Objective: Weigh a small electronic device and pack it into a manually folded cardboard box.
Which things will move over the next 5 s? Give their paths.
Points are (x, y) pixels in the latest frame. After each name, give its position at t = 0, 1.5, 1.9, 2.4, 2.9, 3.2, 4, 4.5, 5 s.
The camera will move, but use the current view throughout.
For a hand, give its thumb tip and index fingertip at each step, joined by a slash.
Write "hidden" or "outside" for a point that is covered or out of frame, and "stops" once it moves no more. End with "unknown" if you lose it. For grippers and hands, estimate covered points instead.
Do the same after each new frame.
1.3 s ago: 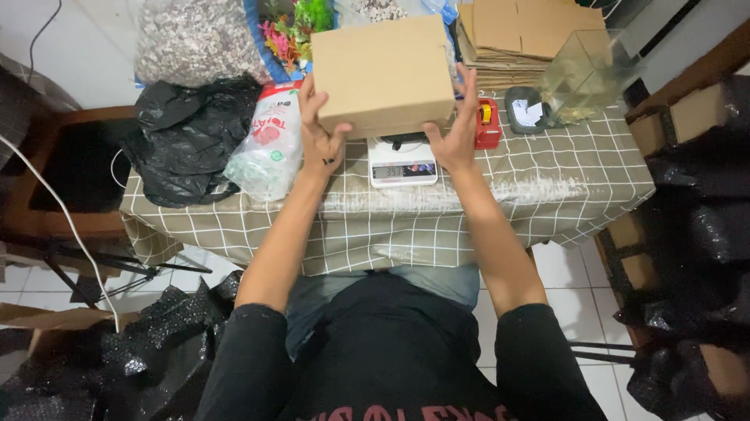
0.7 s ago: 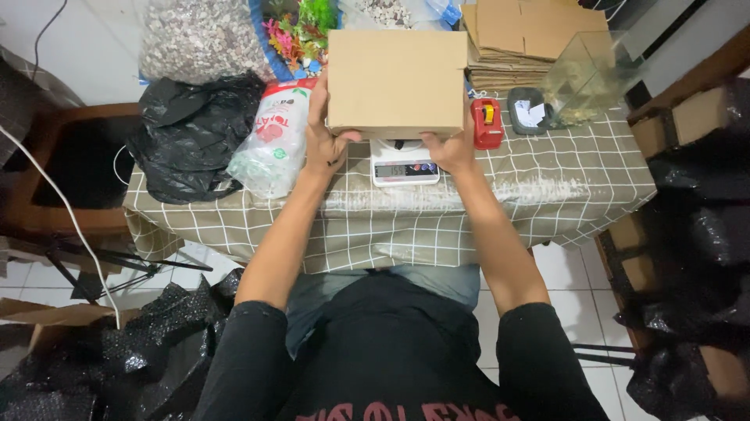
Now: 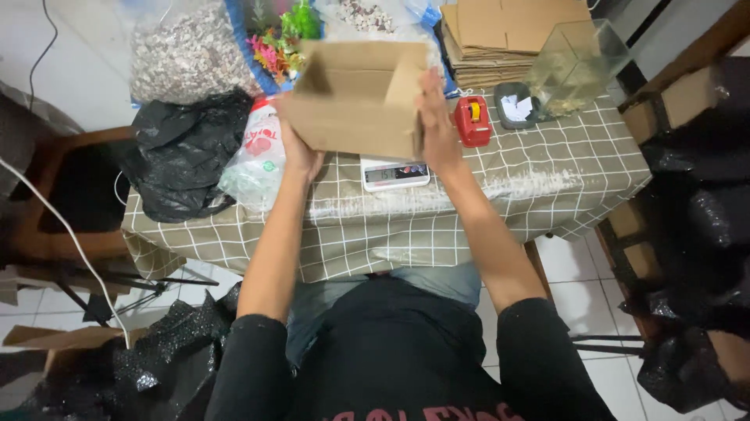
brown cardboard box: (357, 99) (399, 146) (404, 148) (399, 151) (407, 140) (395, 114) (386, 90) (398, 83) (405, 79)
left hand: (275, 106)/(308, 92) (372, 146)/(334, 90) (378, 139)/(378, 119) (365, 134)/(375, 124) (371, 174)/(365, 132) (364, 117)/(307, 98) (382, 142)/(352, 97) (397, 158)/(371, 117) (365, 167)/(376, 137)
right hand: (417, 110)/(420, 83) (443, 117)/(453, 81) (455, 119)/(456, 88) (455, 125)/(458, 94) (467, 122)/(464, 98) (442, 140)/(457, 114) (409, 139)/(432, 107) (406, 143)/(432, 98) (389, 159)/(439, 98)

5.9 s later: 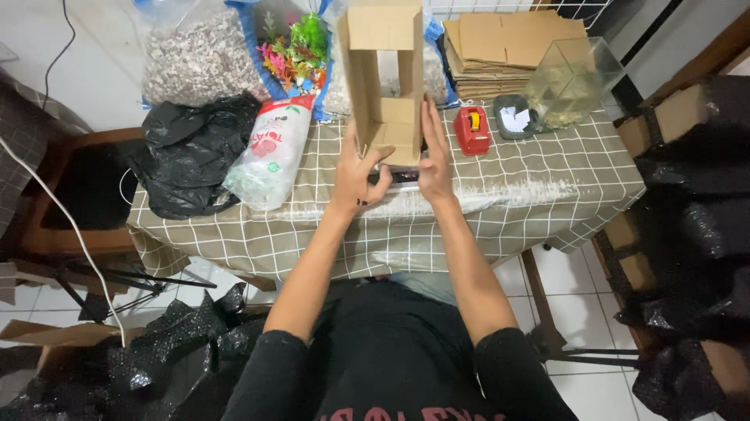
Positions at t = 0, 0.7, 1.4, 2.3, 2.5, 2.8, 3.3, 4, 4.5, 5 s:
brown cardboard box: (384, 84) (407, 82) (393, 109) (391, 138) (395, 138) (404, 132) (399, 127) (403, 126) (385, 130) (384, 136)
left hand: (387, 164)/(394, 149) (386, 151)/(383, 132) (402, 127)/(368, 100) (399, 141)/(373, 94) (392, 133)/(381, 91) (396, 112)/(400, 73) (373, 116)/(394, 88) (387, 123)/(401, 103) (365, 108)/(353, 71) (368, 110)/(349, 70)
right hand: (429, 171)/(423, 103) (416, 135)/(439, 101) (416, 169)/(441, 119) (406, 110)/(398, 80) (399, 100)/(402, 68) (397, 98)/(411, 61) (407, 91)/(411, 73) (414, 91)/(423, 72) (392, 105)/(391, 86) (392, 134)/(461, 90)

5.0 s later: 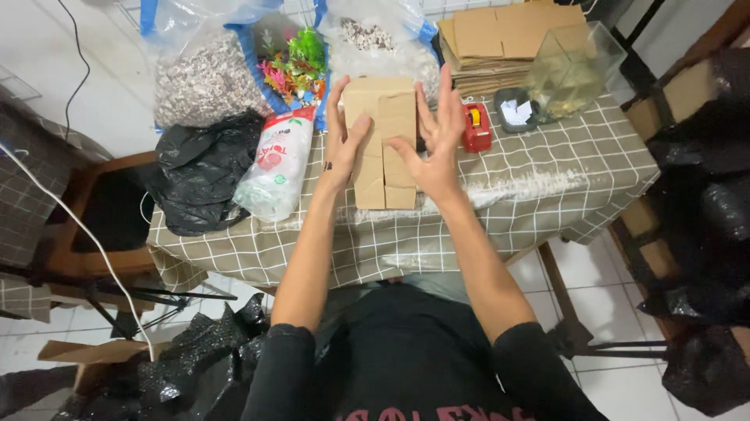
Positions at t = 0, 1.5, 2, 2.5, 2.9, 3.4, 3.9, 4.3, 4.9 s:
brown cardboard box: (382, 143) (410, 119) (410, 130) (391, 124) (392, 117) (403, 110) (379, 104) (369, 107) (379, 106)
left hand: (365, 118)/(344, 82) (371, 150)/(347, 122) (383, 161)/(346, 122) (348, 154)/(324, 122) (347, 152)/(322, 119) (360, 150)/(332, 115) (325, 141)/(300, 114) (300, 135)/(283, 109) (314, 140)/(318, 127)
right hand: (390, 140)/(452, 92) (463, 133)/(477, 102) (469, 134)/(474, 104) (429, 149)/(458, 96) (433, 147)/(445, 103) (446, 137)/(470, 107) (403, 139)/(432, 119) (401, 152)/(409, 124) (443, 127)/(434, 107)

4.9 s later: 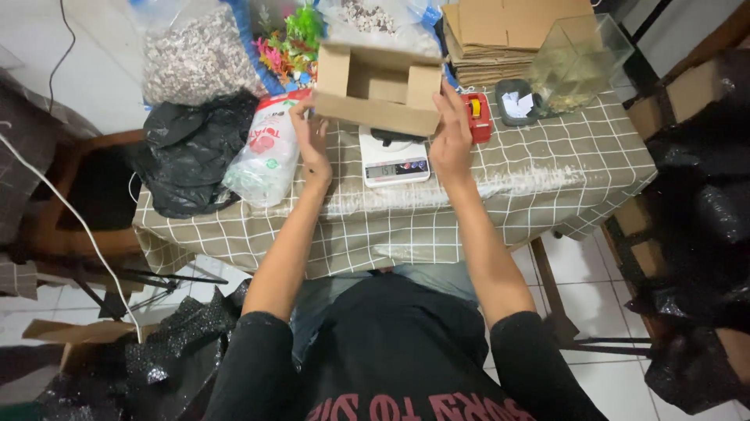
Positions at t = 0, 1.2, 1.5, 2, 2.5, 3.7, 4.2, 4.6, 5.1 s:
brown cardboard box: (379, 89) (383, 150) (395, 152) (401, 153) (386, 143) (390, 134) (364, 137) (326, 134) (325, 136)
small device wrapped in black plastic: (394, 137) (394, 137) (394, 137) (394, 137) (394, 137) (394, 137) (394, 137) (394, 137) (401, 107)
left hand: (309, 121)/(314, 108) (369, 133)/(337, 104) (350, 119)/(345, 115) (366, 142)/(334, 99) (369, 85)/(342, 53) (346, 114)/(337, 92) (308, 134)/(283, 114) (271, 130)/(247, 128) (276, 125)/(261, 128)
right hand: (443, 114)/(436, 93) (411, 151)/(445, 102) (475, 120)/(474, 104) (378, 154)/(381, 95) (367, 160)/(379, 79) (369, 154)/(377, 103) (369, 202)/(367, 168) (414, 121)/(422, 93) (396, 116)/(400, 95)

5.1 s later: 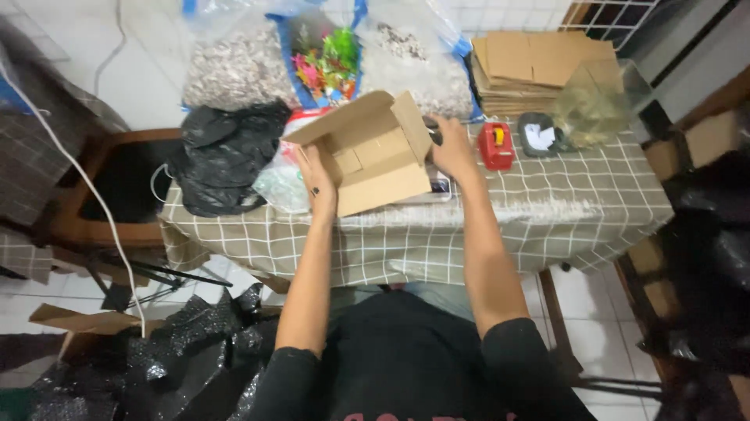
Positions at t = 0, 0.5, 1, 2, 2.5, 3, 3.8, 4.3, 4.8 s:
brown cardboard box: (363, 152) (368, 155) (402, 151) (441, 133) stops
small device wrapped in black plastic: (432, 131) (438, 141) (508, 106) (423, 149) (419, 152) (446, 146) stops
left hand: (309, 138)/(292, 139) (313, 141)/(298, 132) (355, 115)/(333, 117) (428, 149)/(435, 134) (421, 148)/(419, 135) (452, 127)/(452, 118) (468, 165)/(467, 146) stops
right hand: (421, 139)/(426, 119) (429, 145)/(432, 134) (494, 112)/(524, 102) (427, 161)/(428, 144) (423, 159)/(423, 136) (550, 127)/(550, 123) (519, 145)/(527, 147) (532, 137)/(534, 142) (533, 143)/(540, 140)

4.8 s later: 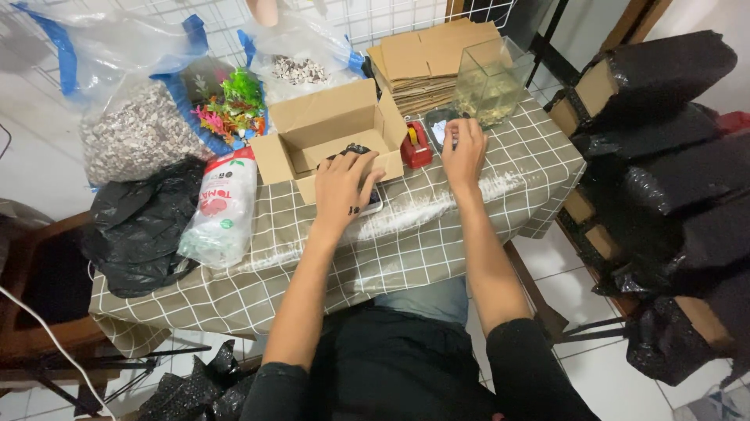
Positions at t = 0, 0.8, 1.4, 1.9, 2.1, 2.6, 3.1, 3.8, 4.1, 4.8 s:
brown cardboard box: (334, 138) (334, 138) (334, 138) (334, 138) (334, 138) (334, 138) (334, 138) (334, 138) (294, 148) (302, 145)
small device wrapped in black plastic: (353, 154) (351, 156) (335, 174) (322, 180) (326, 180) (335, 176) (337, 174) (308, 165) stops
small white paper label: hidden (363, 149) (339, 165) (323, 162) (326, 166) (335, 165) (343, 176) (316, 168) stops
left hand: (381, 172)/(376, 155) (354, 169)/(347, 156) (339, 167)/(341, 163) (315, 162)/(327, 151) (326, 161)/(330, 157) (337, 170)/(334, 155) (341, 179)/(344, 165) (269, 173)/(237, 158) (269, 198)/(249, 141) (310, 187)/(298, 151)
right hand: (444, 132)/(448, 128) (366, 149)/(364, 150) (355, 161)/(353, 161) (343, 167)/(342, 164) (343, 172)/(342, 169) (350, 159)/(349, 149) (358, 164)/(353, 161) (433, 137)/(413, 123) (378, 158)/(382, 129) (388, 163)/(376, 120)

